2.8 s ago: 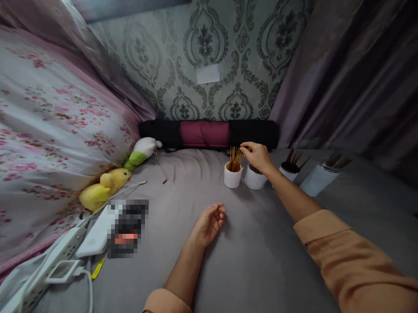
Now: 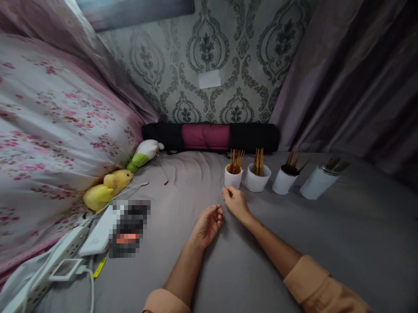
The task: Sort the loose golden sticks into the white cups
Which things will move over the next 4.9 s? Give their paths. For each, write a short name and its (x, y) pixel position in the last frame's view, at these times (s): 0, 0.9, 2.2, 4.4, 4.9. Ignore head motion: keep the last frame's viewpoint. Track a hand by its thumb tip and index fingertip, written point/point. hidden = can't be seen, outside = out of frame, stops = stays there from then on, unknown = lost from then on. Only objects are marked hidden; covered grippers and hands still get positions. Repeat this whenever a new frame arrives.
left hand: (218, 207)/(220, 207) (206, 200)/(207, 199) unknown

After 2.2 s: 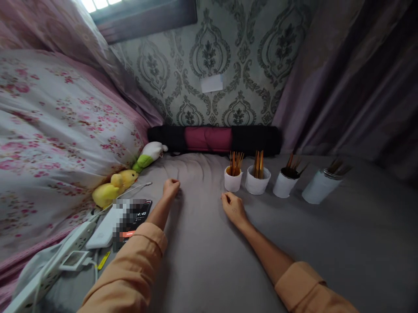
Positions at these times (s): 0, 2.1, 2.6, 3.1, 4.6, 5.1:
thin golden stick with a flat end: (166, 171) (166, 171) (167, 172) (167, 174) (175, 175) (180, 177)

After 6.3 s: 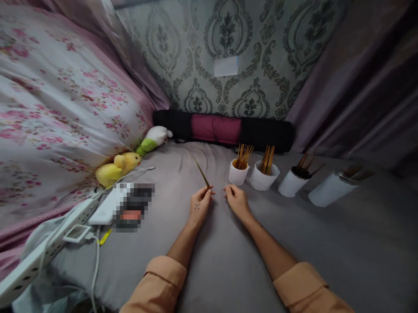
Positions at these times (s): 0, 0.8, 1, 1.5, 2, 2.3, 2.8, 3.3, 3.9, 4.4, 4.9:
thin golden stick with a flat end: (202, 175) (219, 171) (225, 173) (227, 181) (228, 182) (230, 181) (232, 181) stops
left hand: (212, 190)/(213, 186) (215, 198)/(221, 193) (215, 200)/(220, 192) (213, 201)/(219, 194) (214, 199)/(219, 195) (215, 200)/(220, 196) (222, 203)/(223, 196) stops
right hand: (227, 187)/(223, 190) (228, 184)/(223, 185) (228, 184)/(223, 183) (228, 184)/(224, 183) (227, 184)/(225, 183) (227, 184)/(225, 183) (230, 183)/(227, 182) (231, 183)/(229, 183) (232, 182)/(230, 181) (242, 173)/(239, 171) (251, 164)/(247, 164)

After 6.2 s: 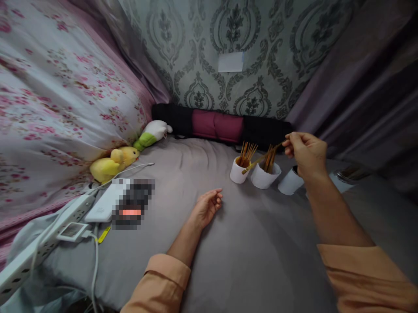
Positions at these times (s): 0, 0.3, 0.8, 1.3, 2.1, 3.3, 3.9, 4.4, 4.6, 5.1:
thin golden stick with a flat end: (263, 157) (266, 148) (258, 148) (251, 148) (246, 154) hidden hidden hidden hidden hidden
left hand: (218, 192)/(222, 190) (217, 192)/(221, 190) (217, 191)/(221, 190) (217, 191)/(221, 189) (217, 191)/(221, 189) (217, 191)/(221, 189) (217, 192)/(221, 189) (218, 195)/(220, 191) (223, 197)/(225, 193) (279, 202)/(280, 198)
right hand: (293, 134)/(286, 137) (296, 125)/(289, 127) (275, 124)/(271, 128) (260, 127)/(257, 130) (250, 143)/(246, 147) (246, 145)/(242, 143) (253, 150)/(248, 148) (281, 167)/(273, 166) (307, 177)/(298, 175) (364, 191)/(353, 187)

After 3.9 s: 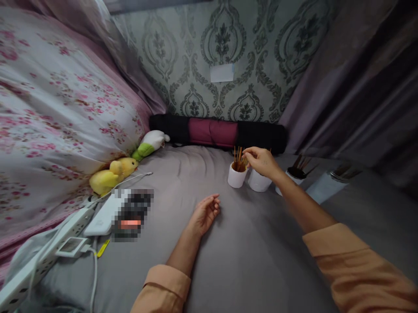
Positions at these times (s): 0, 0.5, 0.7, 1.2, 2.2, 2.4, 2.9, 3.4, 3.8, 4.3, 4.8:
tall white can with a metal rim: (327, 186) (327, 186) (327, 186) (327, 186) (337, 189) (337, 188) (337, 175) (332, 164) (321, 159) stops
left hand: (214, 198)/(218, 195) (216, 201)/(217, 197) (221, 202)/(223, 198) (275, 205)/(276, 201) (287, 201)/(289, 198) (287, 200)/(289, 197) stops
right hand: (246, 154)/(242, 153) (274, 170)/(266, 169) (299, 179)/(291, 177) (355, 189)/(345, 186) (352, 182)/(347, 185) (355, 179)/(350, 184) (349, 165)/(346, 169) (338, 151)/(335, 155) (326, 147)/(324, 151) (322, 147)/(320, 150) (324, 148)/(320, 148)

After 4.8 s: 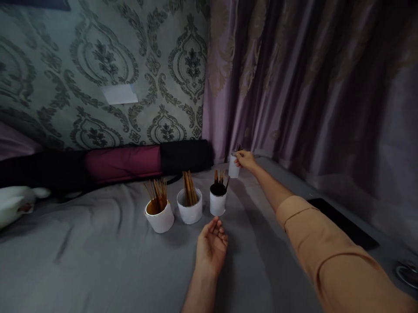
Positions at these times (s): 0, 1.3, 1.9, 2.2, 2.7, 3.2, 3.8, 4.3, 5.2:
white cup with a black interior: (218, 200) (218, 200) (218, 200) (217, 199) (219, 197) (232, 186) (242, 174) stops
left hand: (216, 223)/(216, 219) (213, 219)/(216, 211) (212, 219)/(216, 211) (211, 219)/(216, 211) (211, 218)/(214, 208) (207, 216)/(210, 207) stops
right hand: (235, 154)/(234, 155) (236, 182)/(233, 186) (225, 193)/(220, 191) (222, 194)/(222, 197) (224, 193)/(225, 196) (236, 179)/(238, 183) (243, 167)/(245, 171) stops

